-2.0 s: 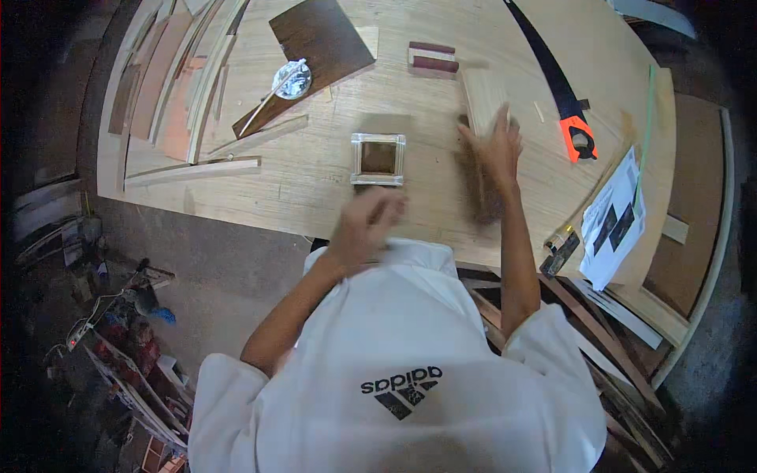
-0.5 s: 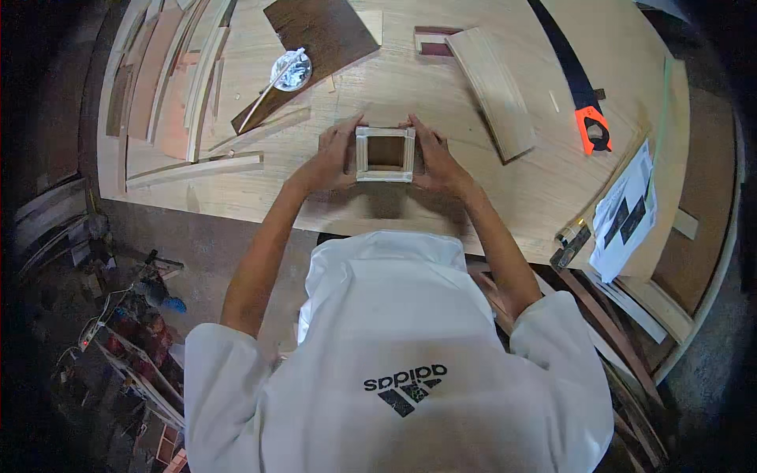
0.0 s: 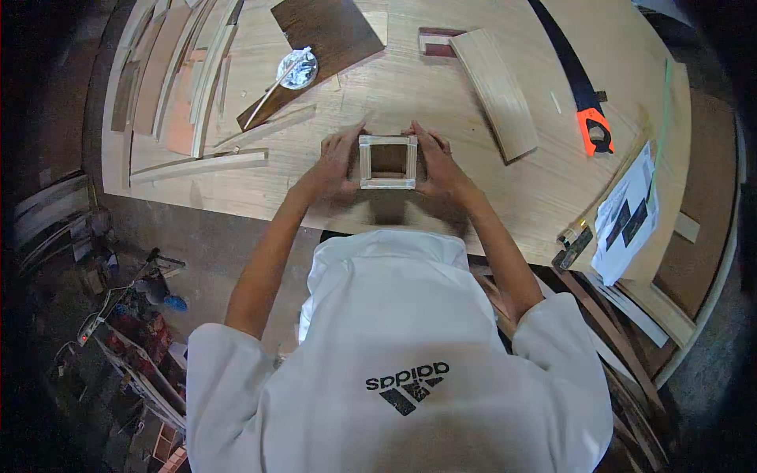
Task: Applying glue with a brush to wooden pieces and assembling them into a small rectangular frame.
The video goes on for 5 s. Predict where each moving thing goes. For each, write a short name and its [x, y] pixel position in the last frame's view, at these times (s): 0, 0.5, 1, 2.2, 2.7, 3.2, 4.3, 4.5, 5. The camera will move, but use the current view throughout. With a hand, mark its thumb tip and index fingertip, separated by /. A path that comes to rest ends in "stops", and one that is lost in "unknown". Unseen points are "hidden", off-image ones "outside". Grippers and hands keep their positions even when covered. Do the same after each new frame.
thin wooden glue stick: [272, 90] [272, 90] [272, 90] [303, 48] [332, 47] [358, 63] [410, 162] [411, 178] [406, 182]
foil-lined glue cup: [297, 70] [297, 70] [297, 70] [306, 65] [309, 62] [317, 64] [304, 70] stops
left hand: [364, 185]/[362, 122] [369, 193]/[358, 122] [297, 119]/[270, 93] [330, 76]/[271, 51] [319, 81]/[292, 31] [318, 79]/[319, 24] [357, 178]/[331, 129] [379, 193]/[349, 121] [375, 183]/[368, 122]
right hand: [407, 184]/[414, 123] [410, 191]/[432, 119] [405, 93]/[406, 86] [332, 49]/[321, 40] [359, 44]/[351, 39] [392, 58]/[379, 56] [440, 172]/[430, 161] [437, 187]/[429, 175] [434, 188]/[423, 174]

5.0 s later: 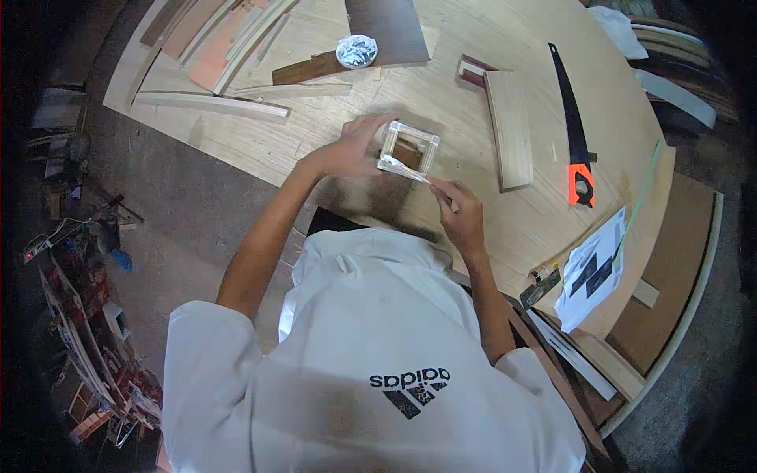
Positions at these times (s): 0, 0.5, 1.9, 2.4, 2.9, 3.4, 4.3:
thin wooden glue stick: [418, 176] [418, 172] [415, 173] [416, 170] [415, 172] [399, 64] [385, 69]
right hand: [437, 192]/[431, 177] [437, 190]/[431, 178] [440, 191]/[435, 177] [441, 192]/[436, 176] [443, 192]/[438, 177] [426, 85]/[421, 70] [396, 185]/[393, 164]

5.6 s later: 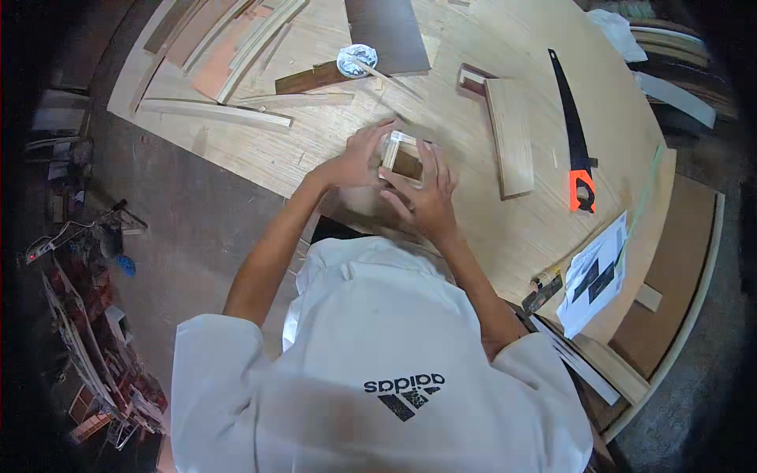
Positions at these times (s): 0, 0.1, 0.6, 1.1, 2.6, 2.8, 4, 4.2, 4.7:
small wooden box frame: [406, 160] [407, 159] [408, 162] [408, 164] [408, 164] [408, 164] [414, 172] [413, 172] [393, 161]
thin wooden glue stick: [388, 79] [388, 79] [388, 79] [388, 79] [388, 83] [414, 85] [463, 197] [477, 187] [440, 153]
left hand: [390, 184]/[397, 125] [390, 184]/[397, 125] [390, 185]/[397, 126] [388, 187]/[383, 121] [375, 86]/[325, 48] [371, 93]/[324, 50] [403, 191]/[450, 137] [405, 188]/[454, 138] [380, 186]/[421, 121]
right hand: [390, 194]/[389, 171] [393, 195]/[390, 173] [398, 196]/[396, 174] [433, 103]/[436, 94] [397, 90]/[390, 86] [424, 99]/[418, 97] [471, 215]/[471, 203] [470, 206]/[470, 199] [433, 168]/[421, 168]

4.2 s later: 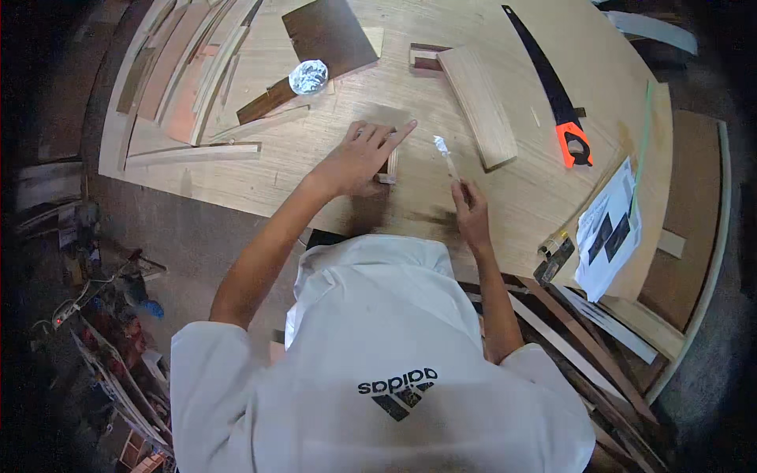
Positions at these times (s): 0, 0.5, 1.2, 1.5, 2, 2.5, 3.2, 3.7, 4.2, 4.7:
small wooden box frame: [386, 166] [366, 159] [386, 161] [389, 159] stops
thin wooden glue stick: [451, 166] [406, 140] [427, 142] [419, 170] [406, 177] stops
left hand: [379, 184]/[411, 123] [352, 188]/[371, 115] [363, 191]/[357, 118] [368, 188]/[356, 117] stops
right hand: [452, 186]/[451, 179] [405, 156]/[395, 160] [426, 168]/[420, 169] [432, 197]/[430, 181] [443, 192]/[425, 175] [441, 192]/[423, 176] [443, 198]/[423, 177] stops

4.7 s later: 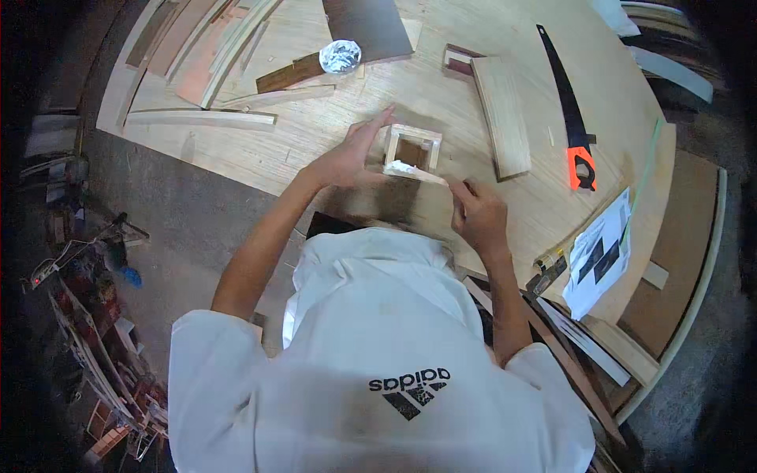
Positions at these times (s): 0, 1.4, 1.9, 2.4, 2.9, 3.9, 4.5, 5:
thin wooden glue stick: [425, 175] [416, 162] [422, 152] [388, 74] [382, 57] stops
left hand: [387, 181]/[390, 106] [388, 181]/[389, 105] [392, 182]/[390, 105] [385, 190]/[360, 111] [389, 184]/[370, 106] unknown
right hand: [458, 199]/[448, 176] [450, 177]/[432, 154] [455, 174]/[444, 147] [418, 91]/[411, 76] [415, 161]/[422, 128] [376, 211]/[394, 163] [430, 193]/[429, 171] [391, 190]/[396, 169]

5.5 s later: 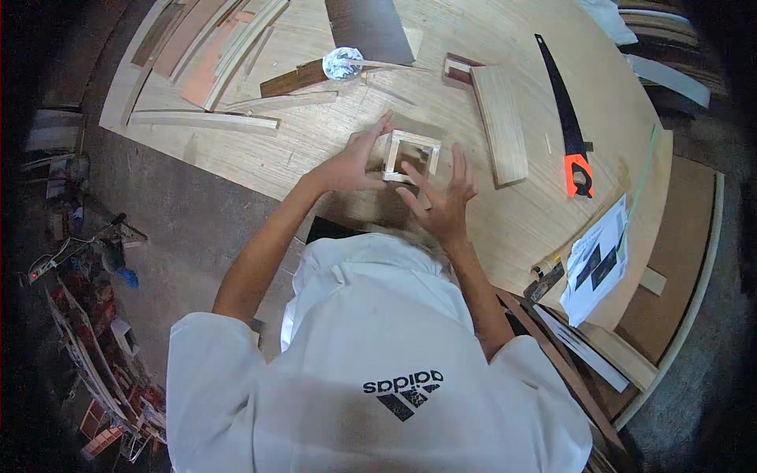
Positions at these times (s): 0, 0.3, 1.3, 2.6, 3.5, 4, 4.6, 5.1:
thin wooden glue stick: [383, 65] [383, 65] [383, 65] [383, 65] [360, 67] [365, 70] [358, 59] [380, 81]
left hand: [387, 187]/[387, 111] [386, 187]/[387, 112] [386, 186]/[388, 113] [384, 186]/[387, 113] [356, 93]/[300, 61] [359, 85]/[307, 53] [358, 81]/[308, 48] [362, 88]/[307, 53]
right hand: [401, 192]/[405, 169] [396, 193]/[399, 171] [392, 200]/[396, 172] [384, 201]/[388, 171] [378, 73]/[368, 60] [379, 77]/[376, 68] [371, 72]/[367, 63] [392, 88]/[396, 74]

